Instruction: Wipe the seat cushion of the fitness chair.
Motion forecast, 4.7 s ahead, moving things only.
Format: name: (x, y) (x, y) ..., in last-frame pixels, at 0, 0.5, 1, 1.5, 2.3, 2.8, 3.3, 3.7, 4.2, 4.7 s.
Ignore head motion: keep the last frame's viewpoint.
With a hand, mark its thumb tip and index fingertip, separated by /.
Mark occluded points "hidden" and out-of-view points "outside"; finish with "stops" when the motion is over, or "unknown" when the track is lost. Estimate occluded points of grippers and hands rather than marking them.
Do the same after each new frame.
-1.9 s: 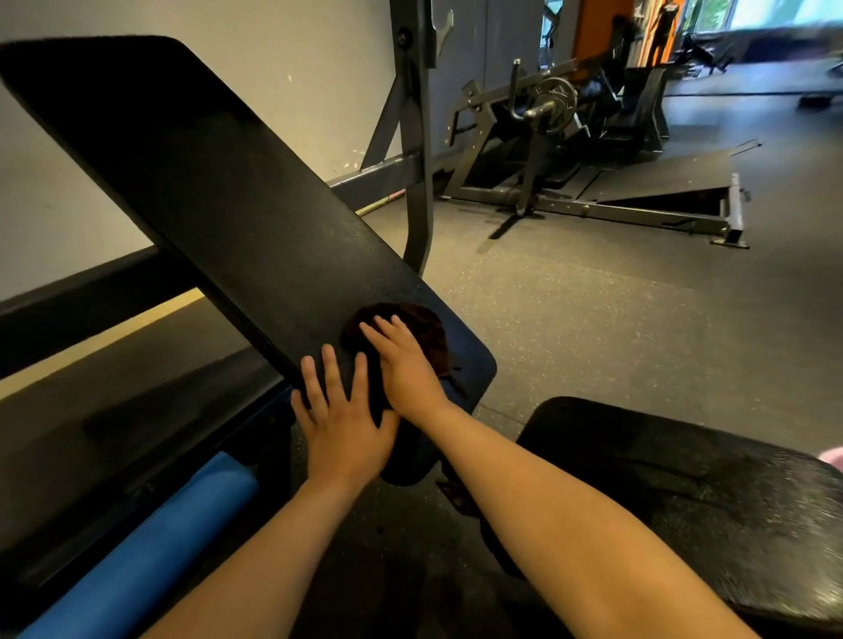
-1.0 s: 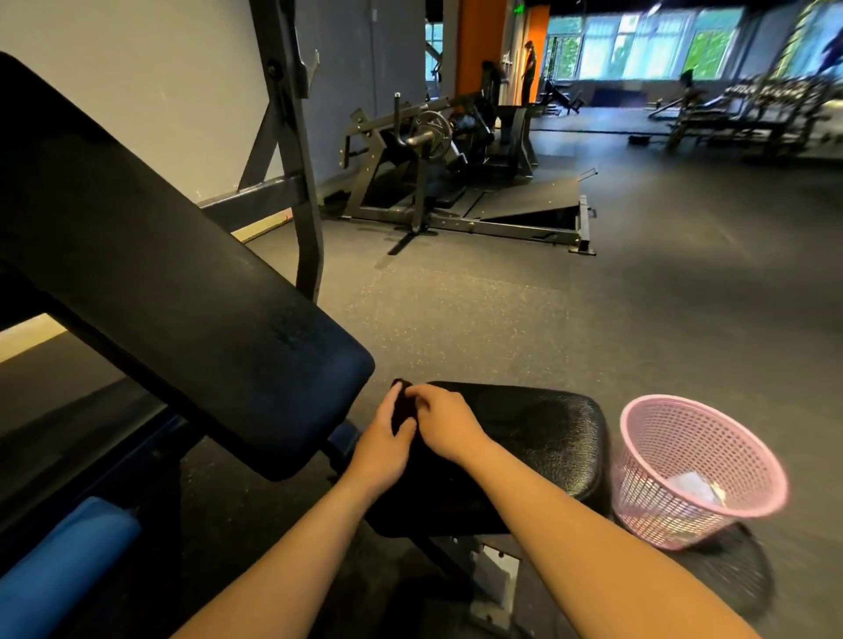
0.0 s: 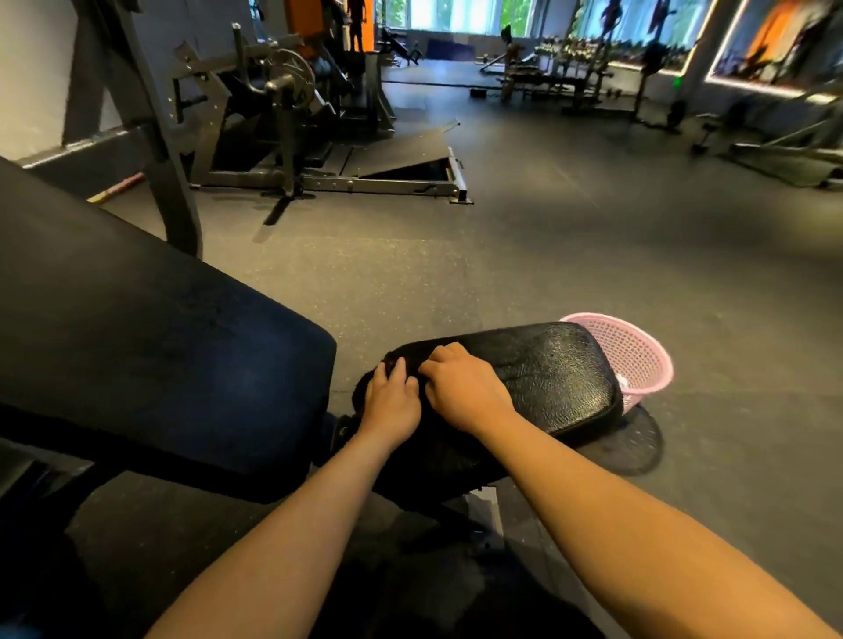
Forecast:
dark brown cleaning cloth: (393, 368) (370, 396) (392, 345) (389, 357) (396, 342) (413, 332) (484, 316) (501, 318) (428, 336) (475, 319)
left hand: (409, 375)/(398, 356) (386, 410)/(381, 384) (395, 360)/(395, 342) (397, 370)/(392, 351) (396, 357)/(399, 342) (416, 340)/(425, 333) (476, 326)/(493, 327) (489, 323)/(504, 324) (446, 333)/(461, 334) (473, 331)/(484, 324)
right hand: (427, 378)/(423, 372) (425, 378)/(428, 371) (416, 370)/(415, 370) (417, 364)/(412, 361) (521, 350)/(536, 334) (522, 344)/(536, 332) (526, 344)/(534, 331) (528, 342)/(536, 333) (568, 338)/(589, 346) (584, 336)/(589, 339)

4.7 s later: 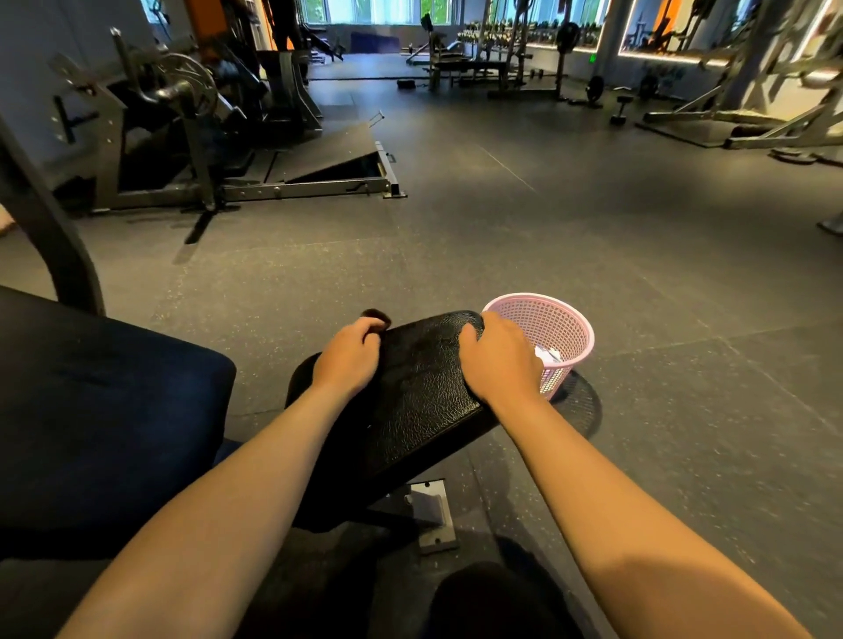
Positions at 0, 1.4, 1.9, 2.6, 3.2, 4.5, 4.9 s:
dark brown cleaning cloth: (375, 320) (519, 301) (462, 350) (413, 346) (460, 391) (398, 340) (293, 437)
left hand: (373, 332)/(387, 323) (515, 304)/(523, 272) (405, 355)/(395, 334) (388, 377)/(386, 349) (394, 373)/(384, 346) (307, 446)/(296, 422) (302, 453)/(284, 425)
right hand: (472, 324)/(482, 325) (529, 314)/(534, 293) (460, 304)/(453, 311) (408, 365)/(401, 347) (471, 343)/(467, 333) (424, 368)/(416, 355) (308, 498)/(297, 473)

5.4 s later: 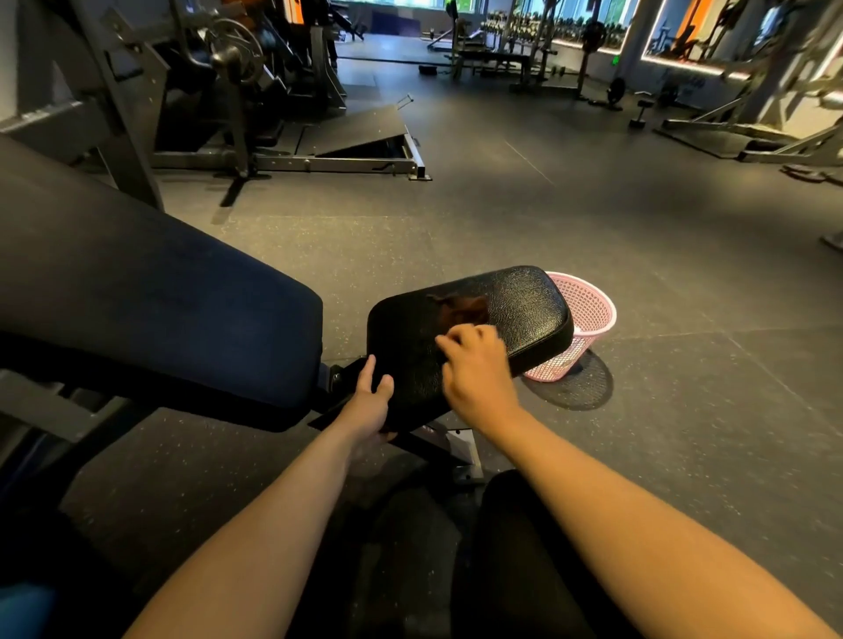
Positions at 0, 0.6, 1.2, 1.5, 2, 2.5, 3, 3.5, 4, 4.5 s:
dark brown cleaning cloth: (461, 314) (471, 326) (443, 348) (422, 344) (504, 311) (480, 317) (526, 279) (538, 284) (545, 307) (547, 357)
left hand: (388, 377)/(374, 356) (384, 379)/(372, 356) (385, 376)/(374, 354) (386, 374)/(371, 353) (383, 383)/(371, 359) (442, 355)/(427, 332) (502, 322)/(486, 299) stops
right hand: (449, 364)/(444, 345) (489, 367)/(486, 332) (486, 394)/(463, 361) (433, 415)/(422, 374) (544, 357)/(523, 327) (513, 354)/(493, 337) (525, 315)/(516, 299) (551, 265)/(528, 256) (553, 279)/(537, 272) (584, 309)/(571, 297)

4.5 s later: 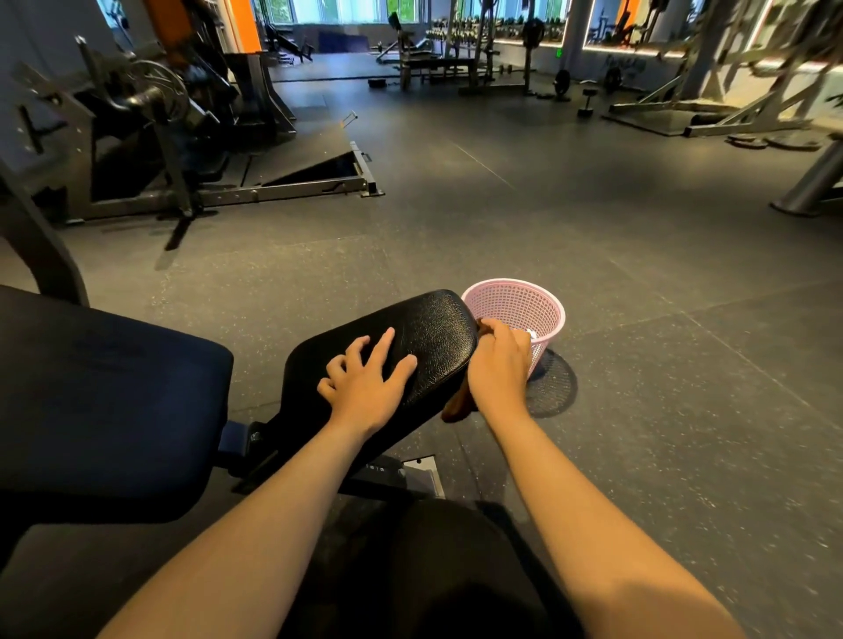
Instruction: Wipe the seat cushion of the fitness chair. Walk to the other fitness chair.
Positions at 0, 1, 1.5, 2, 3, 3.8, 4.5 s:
dark brown cleaning cloth: (465, 389) (366, 459) (392, 426) (295, 329) (431, 316) (646, 400) outside
left hand: (409, 356)/(390, 331) (295, 464)/(291, 462) (294, 464)/(289, 468) (293, 430)/(288, 422) (409, 321)/(394, 306) (626, 395)/(623, 405) outside
right hand: (495, 333)/(484, 319) (343, 472)/(334, 463) (356, 452)/(346, 443) (290, 372)/(276, 360) (445, 284)/(446, 282) (677, 396)/(662, 372) outside

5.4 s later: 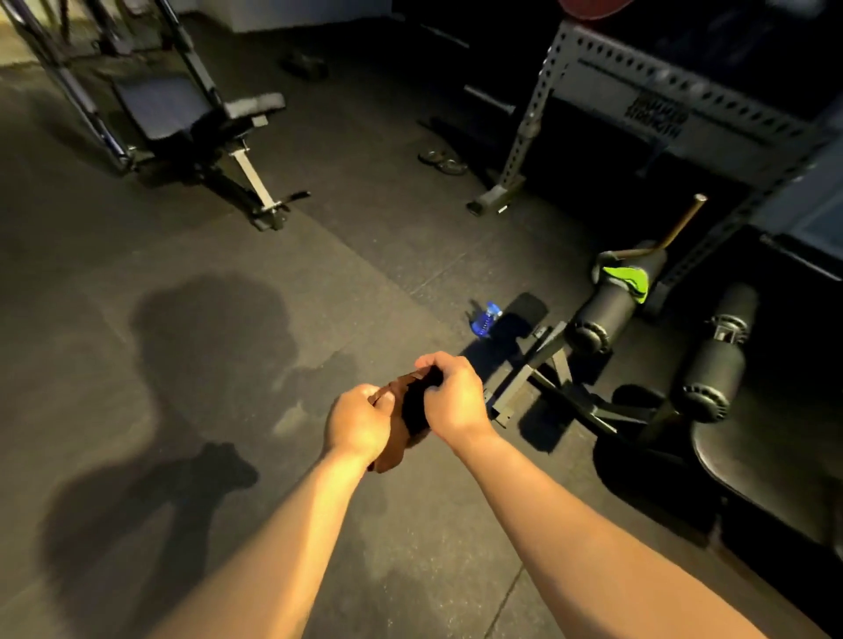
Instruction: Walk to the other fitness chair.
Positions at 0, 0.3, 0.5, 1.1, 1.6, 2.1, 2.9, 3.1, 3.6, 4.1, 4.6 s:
dark brown cleaning cloth: (406, 412) (449, 297) (457, 207) (457, 26) (554, 7) (695, 1) (840, 65) outside outside outside outside
left hand: (384, 392)/(387, 401) (431, 272)/(427, 292) (453, 175)/(447, 195) outside/(464, 4) outside outside (836, 66)/(840, 69) outside outside outside outside
right hand: (441, 389)/(417, 367) (485, 277)/(466, 255) (491, 187)/(480, 171) (471, 1)/outside outside outside outside outside outside outside outside

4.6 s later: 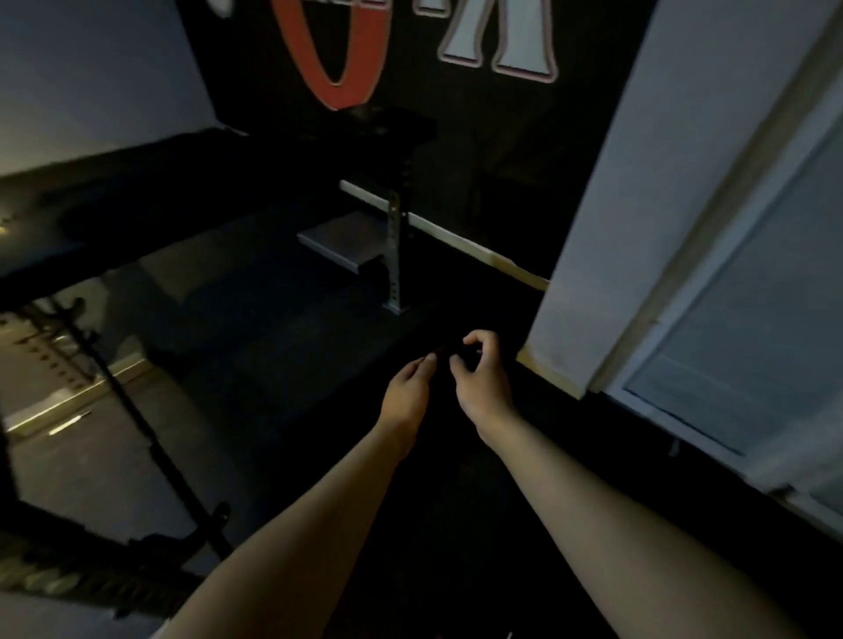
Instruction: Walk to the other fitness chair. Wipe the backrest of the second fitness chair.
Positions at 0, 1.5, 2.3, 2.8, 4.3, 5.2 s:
dark brown cleaning cloth: (445, 375) outside outside outside outside outside
left hand: (431, 358)/(440, 360) outside outside outside outside outside
right hand: (452, 356)/(460, 340) outside outside outside outside outside

